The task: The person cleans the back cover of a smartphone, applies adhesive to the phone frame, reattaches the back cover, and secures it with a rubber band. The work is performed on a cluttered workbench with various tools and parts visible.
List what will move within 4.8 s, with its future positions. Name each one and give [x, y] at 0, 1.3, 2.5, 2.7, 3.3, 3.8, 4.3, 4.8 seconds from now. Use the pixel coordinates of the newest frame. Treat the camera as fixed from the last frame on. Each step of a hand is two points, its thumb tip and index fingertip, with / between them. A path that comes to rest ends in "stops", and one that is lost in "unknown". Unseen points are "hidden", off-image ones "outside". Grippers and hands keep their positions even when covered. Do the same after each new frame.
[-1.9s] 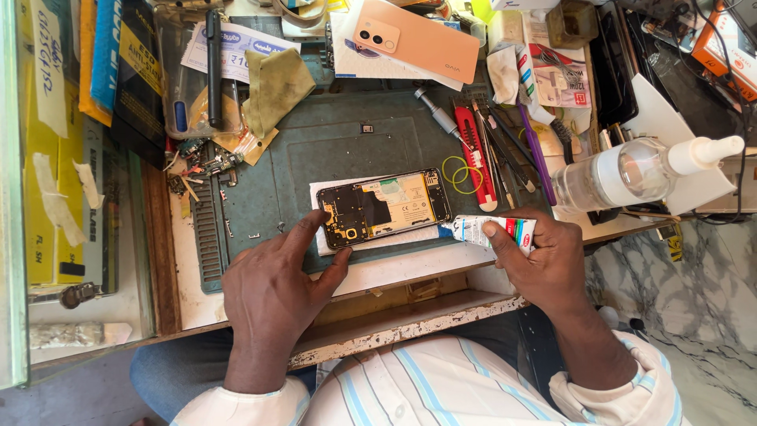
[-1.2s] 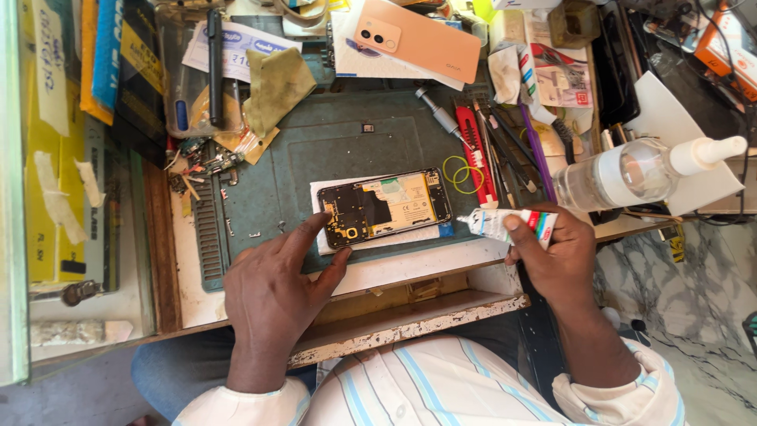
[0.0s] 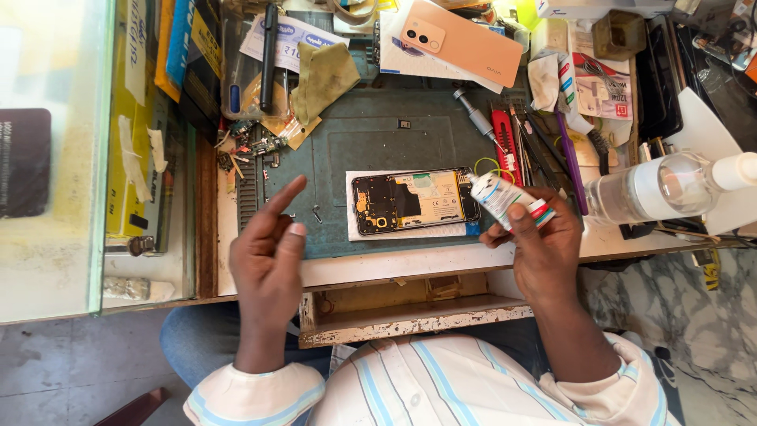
white glue tube: [511, 201] [453, 281] [437, 293] [433, 297] stops
left hand: [300, 226]/[293, 180] [342, 313]/[369, 285] [360, 305]/[359, 287] [353, 299]/[360, 282] [361, 299]/[368, 281] [364, 301]/[370, 286] [366, 305]/[372, 292] [371, 307]/[377, 292]
right hand: [518, 209]/[518, 192] [450, 297]/[459, 278] [435, 312]/[434, 280] [429, 315]/[425, 284] [428, 314]/[425, 286] [427, 315]/[424, 287] [427, 314]/[424, 287] [437, 313]/[431, 287]

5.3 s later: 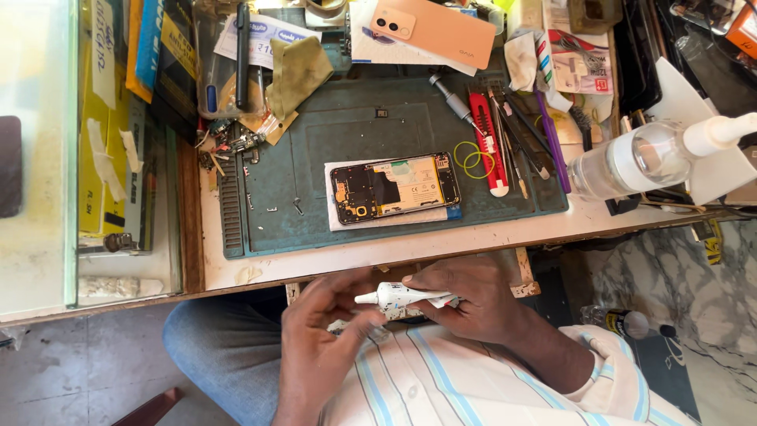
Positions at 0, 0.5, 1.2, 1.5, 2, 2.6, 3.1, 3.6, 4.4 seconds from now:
white glue tube: [409, 298] [411, 299] [494, 128] [542, 77] hidden hidden [536, 87] stops
small white glue cap: [365, 298] [370, 302] hidden hidden hidden hidden hidden [523, 49] [523, 49]
peach phone back cover: [432, 30] [432, 30] [432, 30] [432, 30] [432, 22] [432, 11] outside [418, 177] [394, 185]
left hand: [371, 308]/[364, 288] [372, 303]/[361, 302] [360, 296]/[365, 283] [363, 298]/[369, 292] [369, 290]/[348, 302] [376, 294]/[352, 305] [374, 297]/[362, 293] [358, 296]/[353, 290] [310, 223]/[309, 213]
right hand: [416, 307]/[407, 280] [422, 301]/[412, 281] [495, 168]/[509, 136] [526, 106]/[566, 49] [448, 55]/outside [447, 59]/outside [448, 56]/outside [447, 213]/[420, 157] [426, 216]/[397, 176]

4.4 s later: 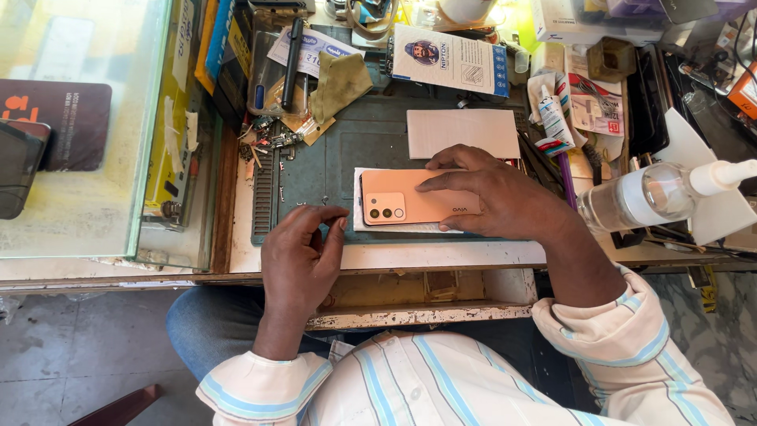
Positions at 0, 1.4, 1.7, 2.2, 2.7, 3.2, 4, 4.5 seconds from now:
left hand: [342, 222]/[343, 214] [347, 203]/[343, 190] [351, 204]/[345, 192] [351, 206]/[344, 193] [349, 208]/[345, 193] [347, 215]/[345, 195] [365, 216]/[365, 186] [363, 217]/[363, 182]
right hand: [446, 229]/[423, 190] [442, 230]/[419, 188] [442, 230]/[419, 188] [442, 231]/[419, 185] [441, 232]/[420, 179] [484, 195]/[474, 146] [466, 219]/[465, 155] [466, 218]/[463, 162]

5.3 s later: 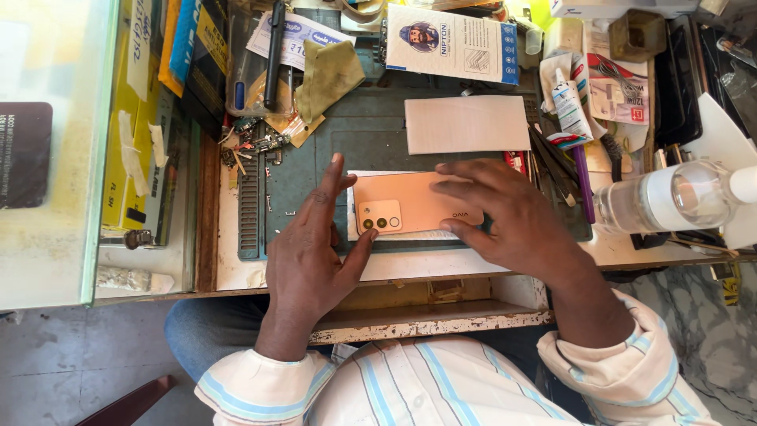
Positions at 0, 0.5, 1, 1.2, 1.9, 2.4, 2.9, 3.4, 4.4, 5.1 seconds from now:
peach phone back cover: [418, 202] [416, 201] [418, 203] [421, 201] [382, 256] [362, 268] [370, 266] [374, 267] [367, 265] [391, 306]
black smartphone body: [418, 205] [416, 204] [418, 205] [421, 204] [383, 256] [362, 267] [370, 266] [374, 267] [367, 265] [391, 306]
left hand: [370, 233]/[328, 153] [369, 232]/[341, 152] [372, 234]/[337, 153] [381, 243]/[322, 156] [383, 236]/[368, 180] [346, 237]/[359, 195] [351, 225]/[373, 197] [352, 226]/[376, 201] [356, 235]/[371, 202] [414, 304]/[435, 239]
right hand: [446, 227]/[438, 189] [437, 230]/[430, 194] [442, 235]/[434, 191] [446, 240]/[436, 193] [411, 311]/[413, 252] [428, 349]/[439, 277] [424, 316]/[410, 295] [426, 311]/[433, 285] [437, 322]/[449, 291] [510, 190]/[513, 179]

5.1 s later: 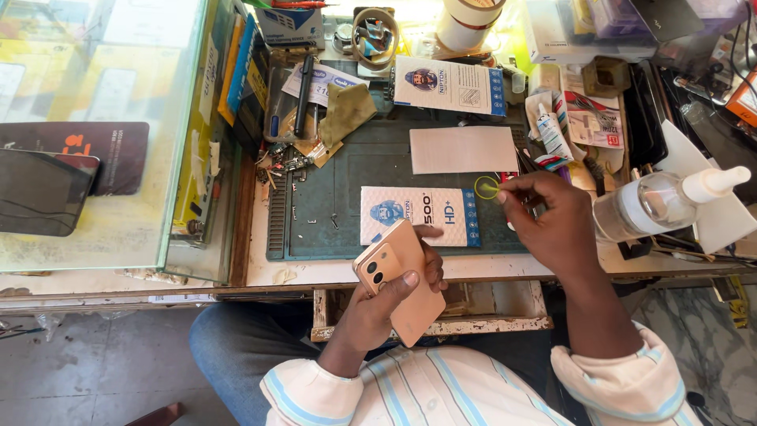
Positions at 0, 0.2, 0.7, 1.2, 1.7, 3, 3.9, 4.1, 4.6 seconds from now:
peach phone back cover: [400, 282] [409, 283] [421, 302] [426, 266] [406, 293] [441, 277] [481, 253] [490, 248] [448, 268]
black smartphone body: [400, 282] [409, 283] [421, 302] [426, 266] [406, 289] [439, 270] [479, 249] [473, 241] [448, 268]
yellow-green rubber band: [491, 186] [462, 218] [453, 231] [410, 281] [479, 250] [511, 258] [477, 259] [474, 245] [428, 249]
left hand: [418, 276]/[435, 230] [424, 281]/[432, 215] [438, 299]/[450, 253] [440, 304]/[442, 240] [433, 295]/[445, 266] [474, 295]/[470, 241] [480, 281]/[466, 219] [459, 274]/[459, 219] [469, 280]/[494, 244]
right hand: [499, 197]/[501, 188] [476, 227]/[478, 217] [456, 219]/[446, 216] [437, 335]/[413, 305] [593, 210]/[567, 235] [630, 225]/[608, 243] [479, 336]/[488, 314] [488, 288]/[503, 266] [521, 276]/[509, 218]

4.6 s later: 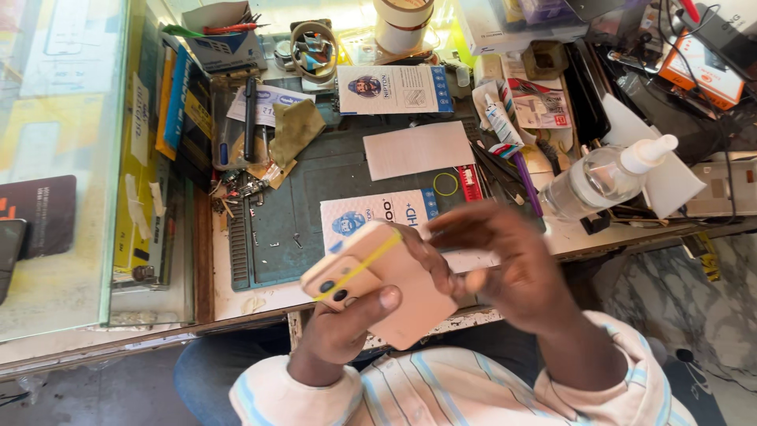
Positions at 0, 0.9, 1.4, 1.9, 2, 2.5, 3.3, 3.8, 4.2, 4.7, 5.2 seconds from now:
peach phone back cover: [381, 284] [383, 269] [393, 270] [403, 270] [405, 270] [366, 251] [405, 321] [395, 323] [407, 319] [406, 320] [393, 308]
black smartphone body: [381, 284] [383, 263] [378, 271] [401, 271] [405, 267] [367, 246] [403, 319] [395, 319] [407, 319] [406, 320] [393, 308]
yellow-green rubber band: [360, 267] [339, 252] [343, 271] [378, 277] [349, 266] [297, 222] [355, 300] [396, 355] [403, 364] [404, 365] [407, 353]
left hand: [399, 294]/[426, 252] [347, 265]/[337, 232] [378, 296]/[267, 232] [401, 298]/[357, 246] [358, 275]/[344, 253] [299, 237]/[310, 223] [435, 355]/[448, 240] [420, 328]/[436, 242] [418, 309]/[440, 286] [421, 306]/[439, 299] [402, 292]/[416, 246]
right hand: [461, 277]/[445, 220] [426, 286]/[421, 257] [425, 281]/[417, 256] [448, 265]/[436, 248] [446, 275]/[443, 256] [399, 273]/[400, 237] [427, 320]/[392, 307] [424, 298]/[404, 284] [424, 282]/[403, 274] [418, 271]/[404, 269] [432, 212]/[428, 204]

